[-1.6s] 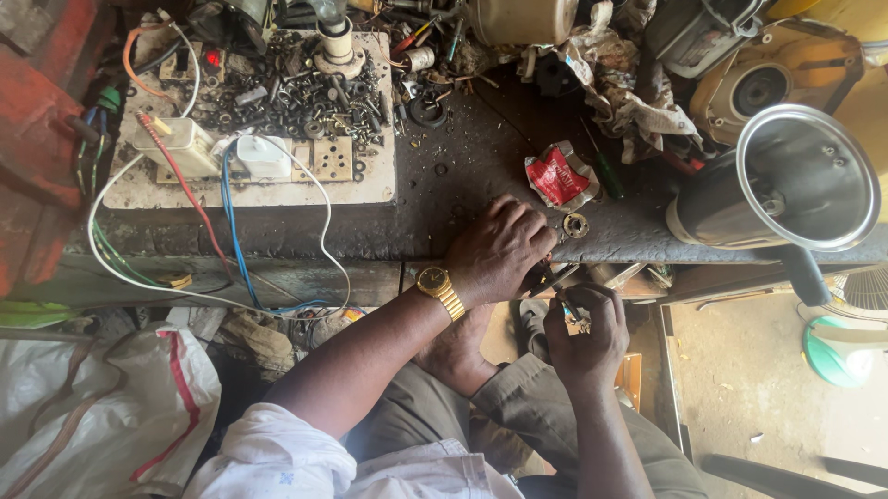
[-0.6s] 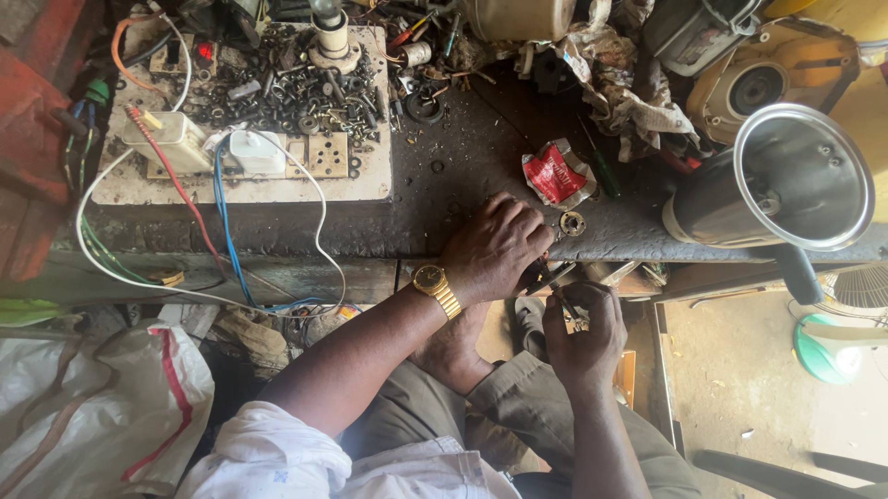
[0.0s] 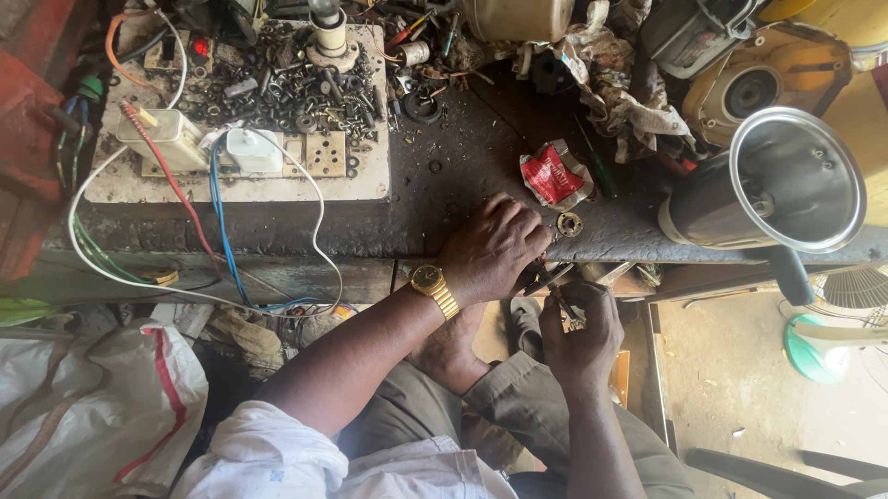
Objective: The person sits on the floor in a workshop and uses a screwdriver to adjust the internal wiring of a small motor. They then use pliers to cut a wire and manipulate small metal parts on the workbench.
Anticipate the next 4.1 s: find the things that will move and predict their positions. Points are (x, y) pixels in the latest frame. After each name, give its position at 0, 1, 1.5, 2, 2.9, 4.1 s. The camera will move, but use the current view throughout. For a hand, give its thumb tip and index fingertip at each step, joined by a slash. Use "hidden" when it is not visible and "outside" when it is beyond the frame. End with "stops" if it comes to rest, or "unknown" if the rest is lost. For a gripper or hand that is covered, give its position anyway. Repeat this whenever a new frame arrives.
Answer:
left hand: (533, 259)/(539, 238) (523, 253)/(535, 241) (528, 259)/(538, 241) (532, 272)/(541, 238) (536, 278)/(545, 231) (524, 286)/(544, 234)
right hand: (553, 299)/(566, 292) (556, 297)/(567, 285) (555, 297)/(569, 287) (559, 335)/(578, 325) (534, 333)/(551, 324) (528, 340)/(538, 333)

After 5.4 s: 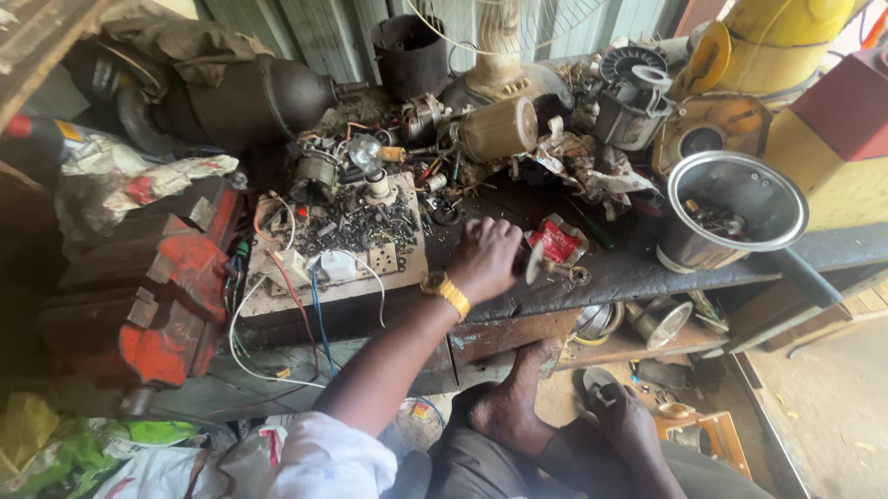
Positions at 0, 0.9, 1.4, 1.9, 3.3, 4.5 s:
motor armature with fan disc: (522, 258) (489, 245) (487, 238) stops
steel mixer jar of spare parts: (728, 211) (728, 211) (682, 272) (559, 446) (565, 445) (581, 469)
left hand: (522, 278)/(512, 239) (479, 267)/(489, 223) (539, 385)/(543, 333) (509, 403)/(534, 418) (522, 411)/(527, 385) (530, 415)/(544, 407)
right hand: (594, 401)/(606, 394) (656, 335)/(711, 311) (672, 323)/(673, 310) outside/(579, 485) outside/(628, 436) (592, 486)/(569, 434)

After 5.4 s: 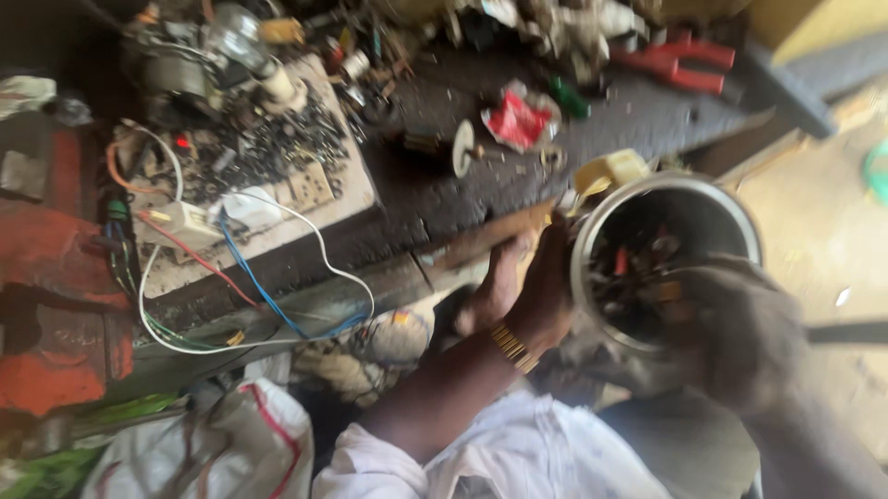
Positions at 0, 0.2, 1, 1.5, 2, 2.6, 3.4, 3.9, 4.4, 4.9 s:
motor armature with fan disc: (438, 146) (438, 146) (438, 146) (438, 146) (438, 146) (438, 146) (438, 146) (457, 154) (459, 171) (457, 178)
steel mixer jar of spare parts: (659, 261) (739, 162) (716, 73) stops
small copper bushing: (670, 291) (796, 194) (759, 105) (554, 211) (445, 102) (433, 98) (564, 149) (544, 185) (531, 188) (511, 192)
small worn metal bushing: hidden hidden hidden (575, 204) hidden hidden (545, 157) stops
left hand: (563, 225)/(594, 220) (626, 141)/(670, 158) (536, 140)/(527, 112) (546, 227)/(556, 197) (449, 109)/(440, 96) (439, 110)/(430, 93) (471, 131)/(453, 91) (473, 120)/(463, 134) (485, 138)/(470, 152) (483, 142)/(471, 154)
right hand: (679, 291)/(692, 270) (796, 209)/(805, 200) (753, 101)/(758, 103) (559, 224)/(584, 188) (489, 174)/(491, 133) (537, 163)/(533, 145) (568, 166)/(573, 144) (547, 201)/(552, 181) (534, 201)/(537, 183) (512, 199)/(513, 186)

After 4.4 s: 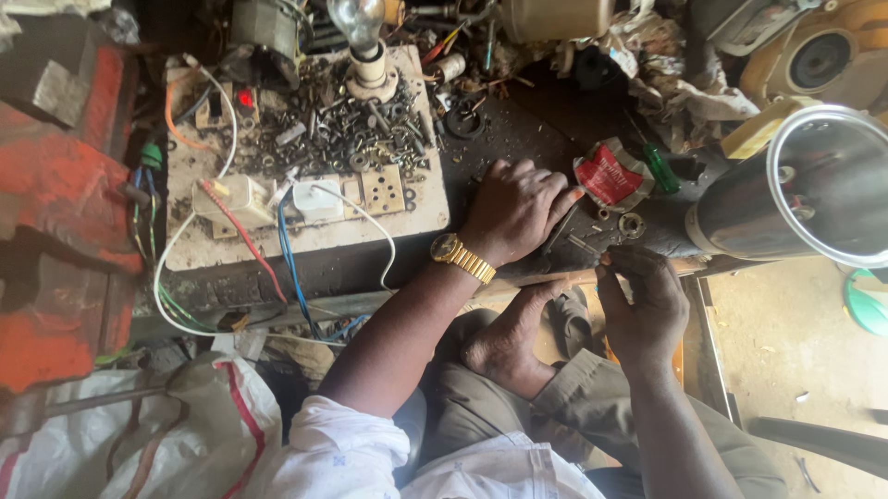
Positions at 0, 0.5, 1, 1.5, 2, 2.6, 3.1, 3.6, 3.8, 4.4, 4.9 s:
motor armature with fan disc: (547, 222) (538, 228) (529, 226) (522, 228) (522, 232) (515, 227) (518, 228) (516, 228) stops
small copper bushing: (605, 258) (584, 255) (580, 256) (577, 257) (585, 257) (580, 253) stops
left hand: (578, 194)/(551, 199) (576, 198)/(553, 202) (572, 200)/(554, 198) (570, 201)/(557, 189) (568, 197)/(555, 187) (570, 195)/(555, 183) (563, 192)/(549, 187) (564, 192)/(549, 185) (561, 193)/(554, 181) (561, 191)/(546, 187) (561, 191)/(546, 186)
right hand: (602, 271)/(615, 256) (582, 262)/(591, 251) (579, 258)/(587, 248) (574, 257)/(583, 248) (579, 270)/(591, 249) (572, 254)/(584, 240) (584, 240)/(582, 270) (568, 255)/(582, 235) (568, 255)/(582, 237) (578, 244)/(578, 264) (568, 254)/(582, 237)

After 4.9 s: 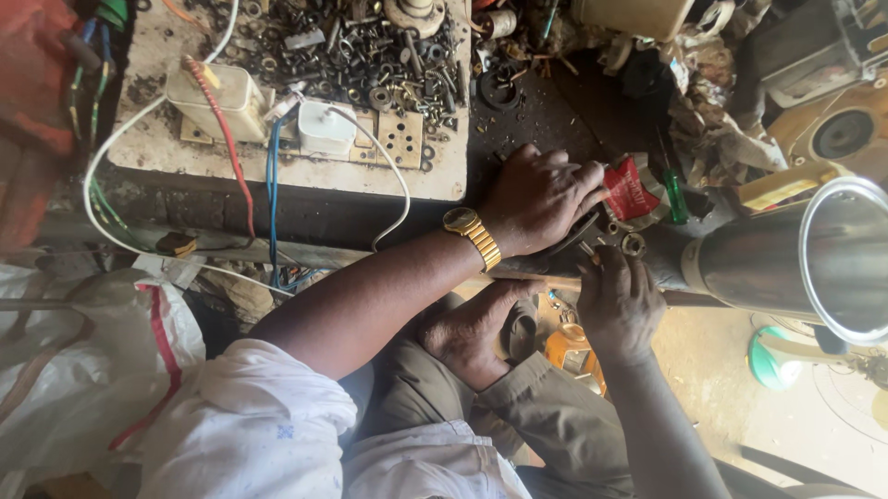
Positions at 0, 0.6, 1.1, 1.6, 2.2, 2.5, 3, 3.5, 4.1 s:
motor armature with fan disc: (563, 225) (564, 223) (564, 227) (561, 225) (565, 224) (575, 213) stops
small copper bushing: (595, 258) hidden hidden (596, 263) (632, 367) (632, 396) (654, 417) (625, 419) (600, 407)
right hand: (585, 258)/(605, 244) (602, 246)/(587, 275) (612, 238)/(575, 267) (583, 264)/(586, 270) (628, 378)/(630, 349) (627, 416)/(631, 379) (667, 428)/(649, 408) (632, 439)/(626, 416) (597, 429)/(604, 391)

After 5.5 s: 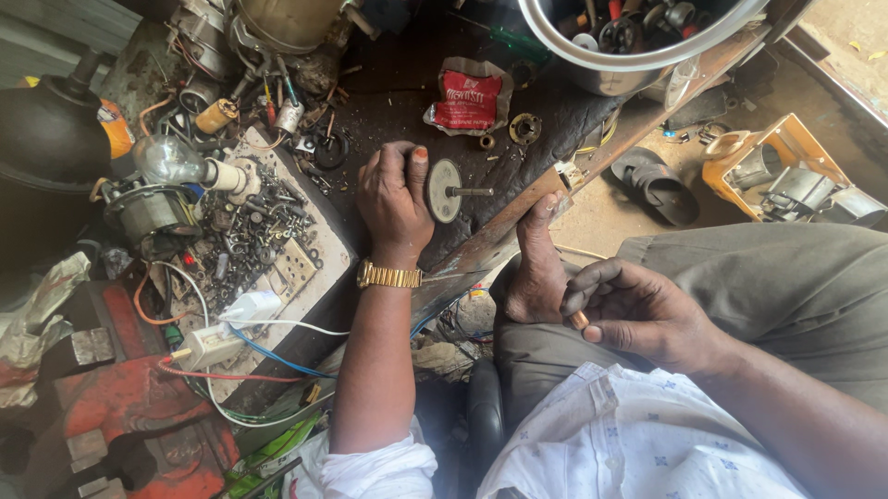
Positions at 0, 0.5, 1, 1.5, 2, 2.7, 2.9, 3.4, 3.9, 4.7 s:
motor armature with fan disc: (427, 191) (427, 190) (427, 190) (429, 192) (427, 195) (428, 195) (428, 194) (427, 191) (386, 322) (458, 375)
small copper bushing: (579, 320) (580, 312) (578, 312) (579, 308) (569, 297) (565, 290) (561, 290) (565, 295) (540, 283) (577, 323)
left hand: (421, 149)/(416, 153) (420, 149)/(413, 152) (421, 149)/(414, 153) (421, 150)/(416, 155) (421, 155)/(415, 159) (424, 152)/(418, 158) (423, 152)/(418, 155) (417, 151)/(416, 151) (304, 274)/(326, 290) (367, 289)/(409, 337)
right hand: (593, 337)/(578, 299) (597, 322)/(575, 291) (594, 317)/(568, 287) (594, 316)/(574, 288) (573, 314)/(574, 264) (576, 309)/(577, 262) (573, 307)/(567, 274) (576, 309)/(567, 291) (557, 304)/(554, 280) (588, 343)/(591, 321)

